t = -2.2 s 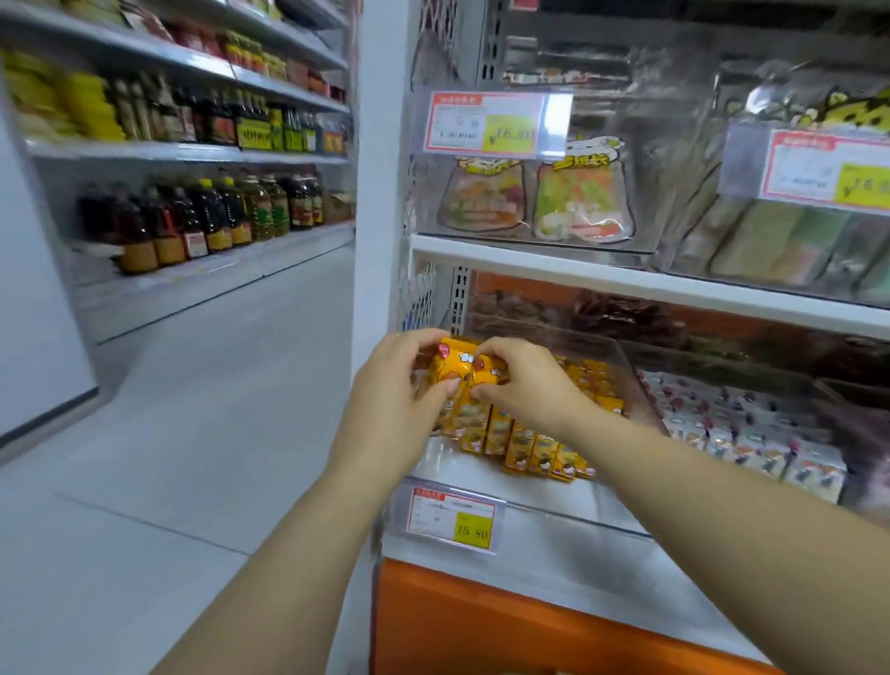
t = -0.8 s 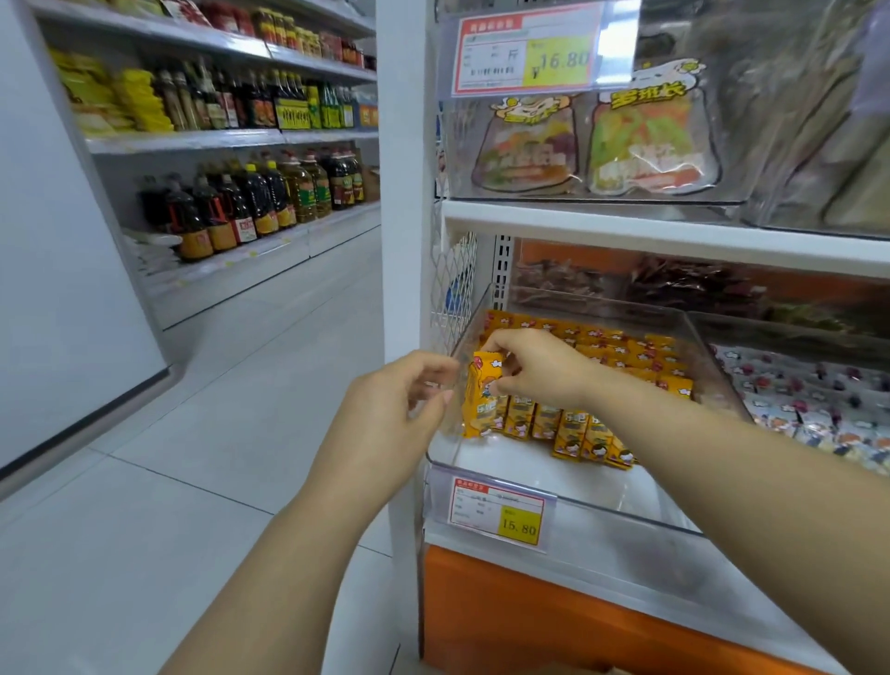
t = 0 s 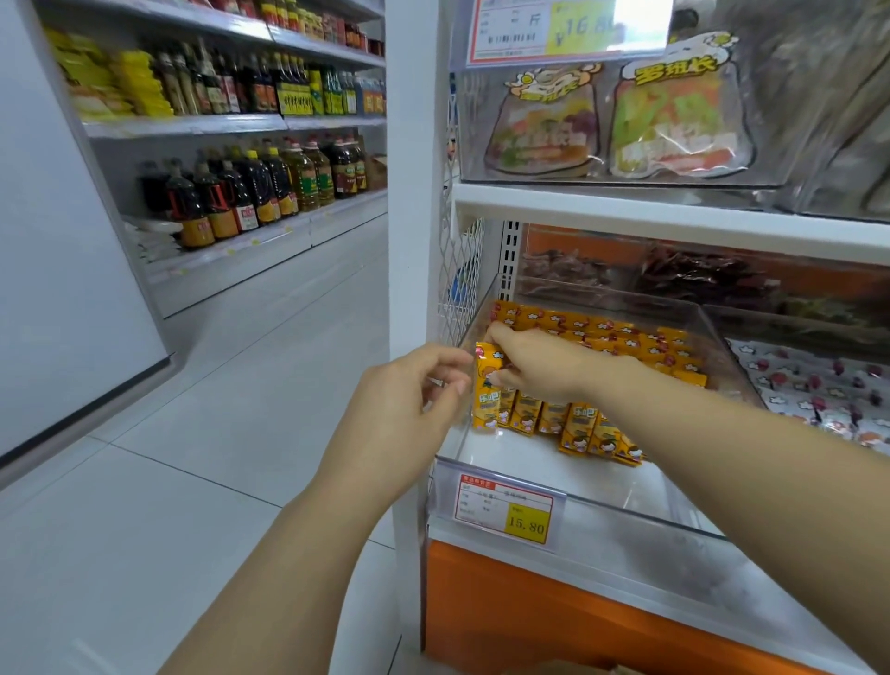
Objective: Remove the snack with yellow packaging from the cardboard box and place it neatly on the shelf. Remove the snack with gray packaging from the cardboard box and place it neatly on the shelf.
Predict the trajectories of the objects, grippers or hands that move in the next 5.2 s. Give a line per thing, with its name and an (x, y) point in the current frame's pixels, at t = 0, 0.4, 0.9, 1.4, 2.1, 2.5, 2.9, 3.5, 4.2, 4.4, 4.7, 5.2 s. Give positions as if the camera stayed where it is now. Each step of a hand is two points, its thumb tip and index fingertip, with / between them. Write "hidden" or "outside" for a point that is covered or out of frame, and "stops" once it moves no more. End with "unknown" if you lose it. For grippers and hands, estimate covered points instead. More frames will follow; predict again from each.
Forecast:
left hand: (464, 378)/(483, 359) (461, 380)/(478, 357) (458, 380)/(476, 359) (458, 380)/(475, 358) (658, 595)/(676, 568) outside outside outside outside outside outside outside
right hand: (488, 376)/(493, 357) (491, 361)/(495, 340) (494, 351)/(497, 335) (493, 368)/(493, 343) (763, 629)/(738, 590) outside outside outside outside outside outside outside

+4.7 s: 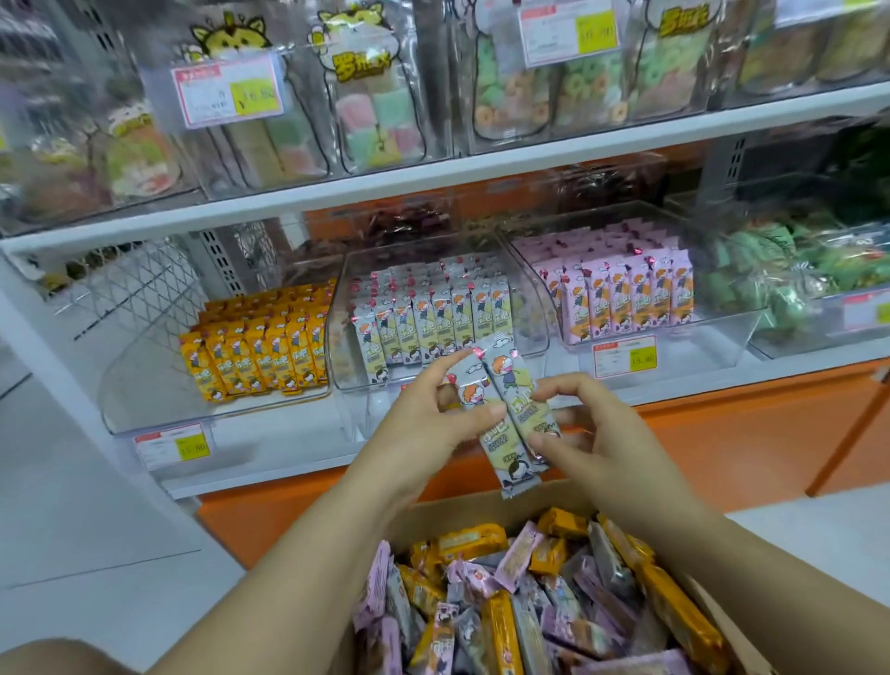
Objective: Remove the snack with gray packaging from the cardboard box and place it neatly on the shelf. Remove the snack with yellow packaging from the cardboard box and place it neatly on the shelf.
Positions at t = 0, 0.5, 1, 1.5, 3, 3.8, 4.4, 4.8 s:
gray snack packet: (494, 425) (489, 340) (476, 325) (489, 329) (488, 322) stops
gray snack packet: (523, 397) (520, 330) (498, 320) (508, 327) stops
yellow snack packet: (470, 543) (470, 543) hidden hidden (470, 539) (486, 523) (472, 522) (470, 506)
yellow snack packets: (560, 526) (560, 526) hidden hidden (544, 536) (528, 526) (517, 547) (497, 500)
left hand: (508, 404)/(480, 346) (508, 327)/(508, 278) (492, 308)/(488, 280) (502, 314)/(495, 278) (458, 555)/(450, 527) (495, 531)/(490, 500) (482, 529)/(473, 499) (475, 495)/(470, 469)
right hand: (525, 431)/(527, 396) (514, 353)/(512, 295) (554, 333)/(546, 306) (560, 328)/(550, 297) (532, 547)/(547, 495) (521, 542)/(533, 510) (504, 554)/(503, 516) (472, 487)/(475, 464)

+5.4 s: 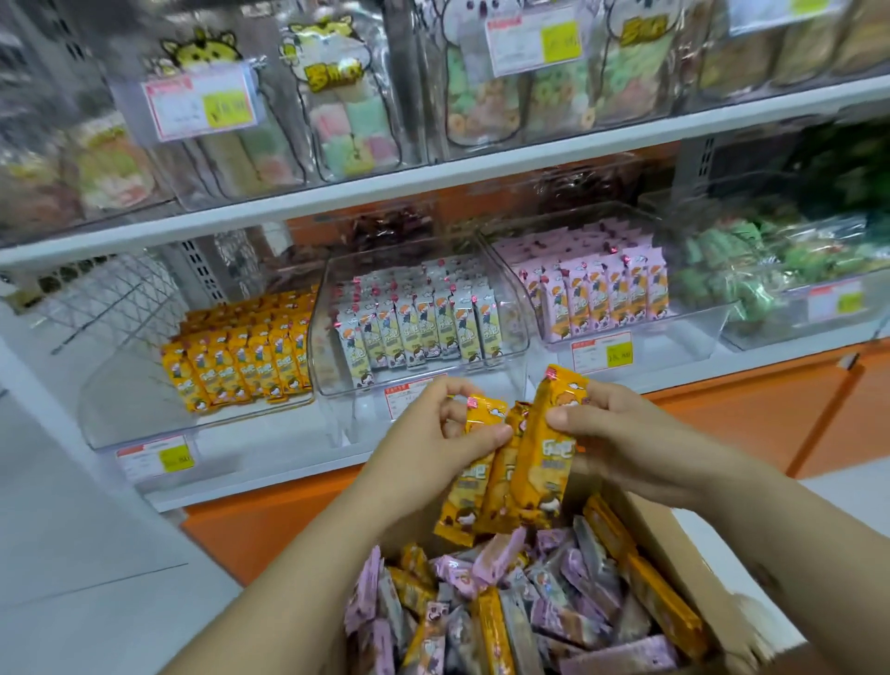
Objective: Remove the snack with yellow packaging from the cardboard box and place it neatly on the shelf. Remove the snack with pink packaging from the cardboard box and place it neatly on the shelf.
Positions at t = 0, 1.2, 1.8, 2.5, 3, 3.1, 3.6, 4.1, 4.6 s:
yellow snack packet: (470, 470) (511, 345) (440, 433) (178, 340) (263, 365) (274, 368) stops
yellow snack packets: (540, 448) (563, 373) (500, 423) (239, 333) (302, 358) (311, 367) (297, 366) stops
pink snack packet: hidden hidden hidden hidden hidden hidden hidden (384, 586) (451, 572)
left hand: (510, 427)/(489, 396) (496, 350)/(490, 325) (470, 409)/(477, 355) (195, 317)/(148, 267) (261, 340)/(246, 312) (274, 346)/(259, 317) (274, 357)/(262, 322) (304, 432)/(309, 412) (438, 565)/(441, 535)
right hand: (544, 426)/(524, 409) (593, 335)/(570, 326) (478, 408)/(461, 349) (199, 326)/(202, 286) (271, 347)/(280, 318) (282, 340)/(286, 320) (270, 329)/(266, 313) (345, 434)/(334, 412) (517, 540)/(504, 512)

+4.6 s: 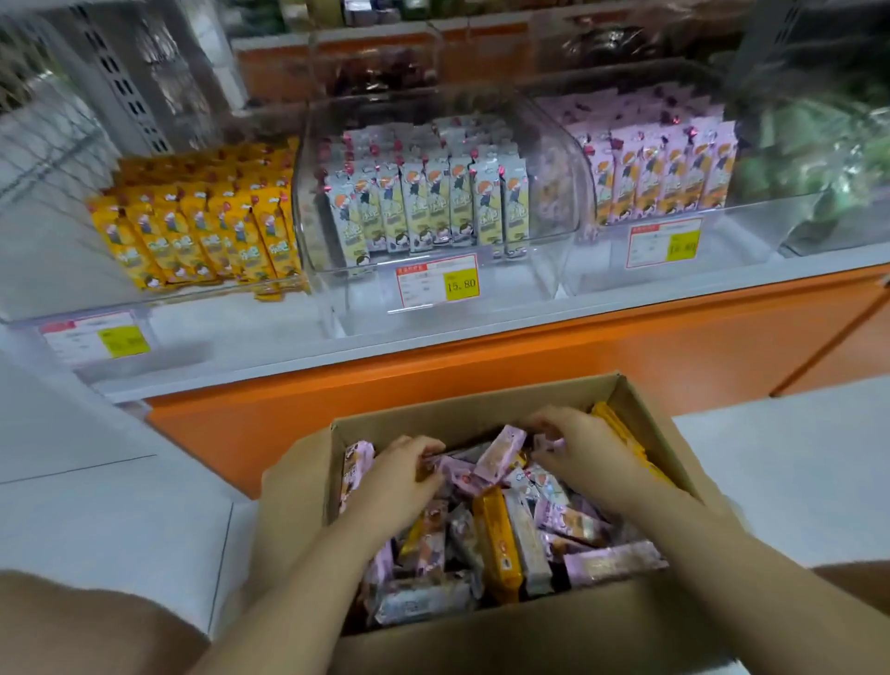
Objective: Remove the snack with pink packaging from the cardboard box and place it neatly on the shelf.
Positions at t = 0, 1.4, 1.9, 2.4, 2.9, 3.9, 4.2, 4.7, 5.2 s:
pink snack packet: (462, 476) (482, 421) (569, 335) (771, 252) (752, 48) (643, 134) (669, 48) (674, 29) (605, 132)
pink snack packet: (501, 454) (572, 385) (628, 354) (705, 272) (691, 124) (616, 177) (657, 106) (627, 112) (587, 170)
left hand: (444, 468)/(446, 438) (466, 387)/(472, 380) (541, 281)/(525, 262) (683, 237)/(722, 162) (678, 81)/(695, 24) (619, 158)/(621, 121) (625, 86)/(613, 32) (630, 84)/(622, 33) (595, 136)/(560, 98)
right hand: (533, 446)/(518, 418) (582, 365)/(566, 342) (634, 304)/(632, 261) (685, 231)/(719, 210) (758, 110)/(759, 89) (623, 165)/(614, 122) (649, 108)/(677, 70) (621, 111)/(657, 79) (595, 147)/(586, 114)

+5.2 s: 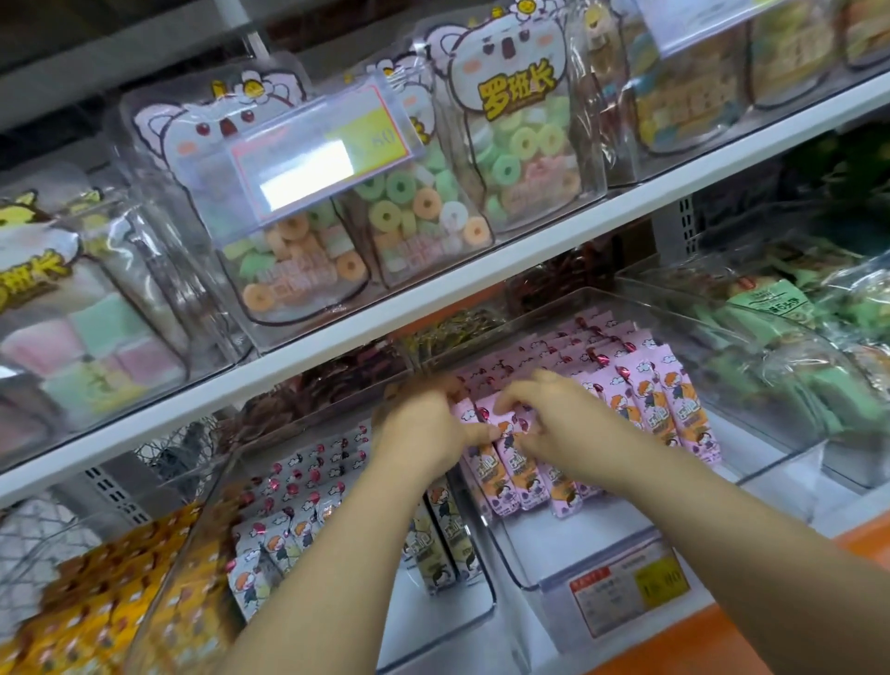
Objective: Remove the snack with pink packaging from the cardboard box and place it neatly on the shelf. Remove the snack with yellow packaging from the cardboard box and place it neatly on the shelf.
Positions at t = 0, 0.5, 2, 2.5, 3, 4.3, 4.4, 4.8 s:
pink snack packet: (485, 462) (498, 484) hidden hidden hidden hidden hidden hidden
pink snack packet: (516, 454) (526, 480) hidden hidden hidden hidden hidden hidden
left hand: (504, 424)/(460, 387) (456, 422)/(470, 394) outside outside outside outside outside outside
right hand: (511, 431)/(489, 399) (517, 467)/(464, 432) outside outside outside outside outside outside

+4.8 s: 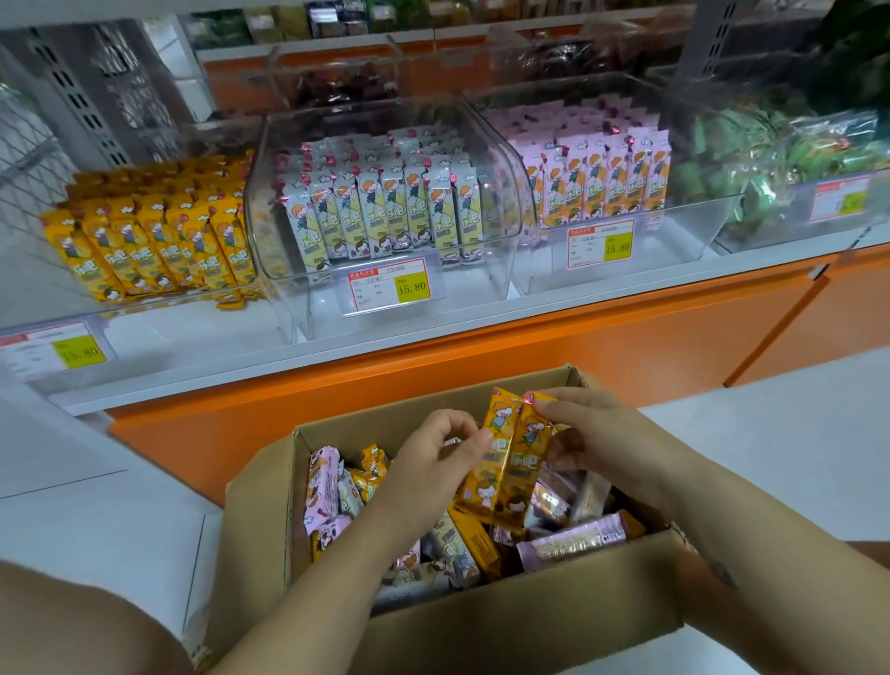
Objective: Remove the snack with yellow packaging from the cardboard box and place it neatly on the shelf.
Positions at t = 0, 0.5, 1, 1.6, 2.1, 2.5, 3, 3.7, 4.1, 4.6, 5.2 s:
yellow snack packet: (489, 452) (479, 502) (367, 470) (371, 482) (361, 435) (225, 332) (8, 230) (135, 276) (141, 271) (102, 270) (116, 267)
yellow snack packet: (521, 459) (512, 491) (386, 456) (391, 464) (383, 412) (251, 298) (22, 193) (160, 258) (173, 266) (136, 260) (149, 264)
yellow snack packet: (476, 541) (476, 541) (476, 541) (456, 525) (437, 431) (317, 240) (37, 168) (152, 225) (183, 260) (138, 251) (181, 261)
left hand: (505, 431)/(490, 440) (505, 475)/(499, 436) (381, 438)/(377, 407) (384, 456)/(375, 424) (374, 404)/(365, 367) (219, 281)/(213, 247) outside (124, 237)/(122, 202) (135, 248)/(106, 200) (99, 218)/(75, 169) (308, 443)/(311, 411)
right hand: (530, 402)/(513, 408) (489, 439)/(504, 438) (464, 485)/(456, 468) (451, 528)/(444, 499) (443, 405)/(435, 377) (352, 215)/(370, 186) (104, 232)/(80, 150) (132, 230)/(128, 171) (157, 240)/(143, 191) (110, 226)/(95, 180) (415, 432)/(405, 412)

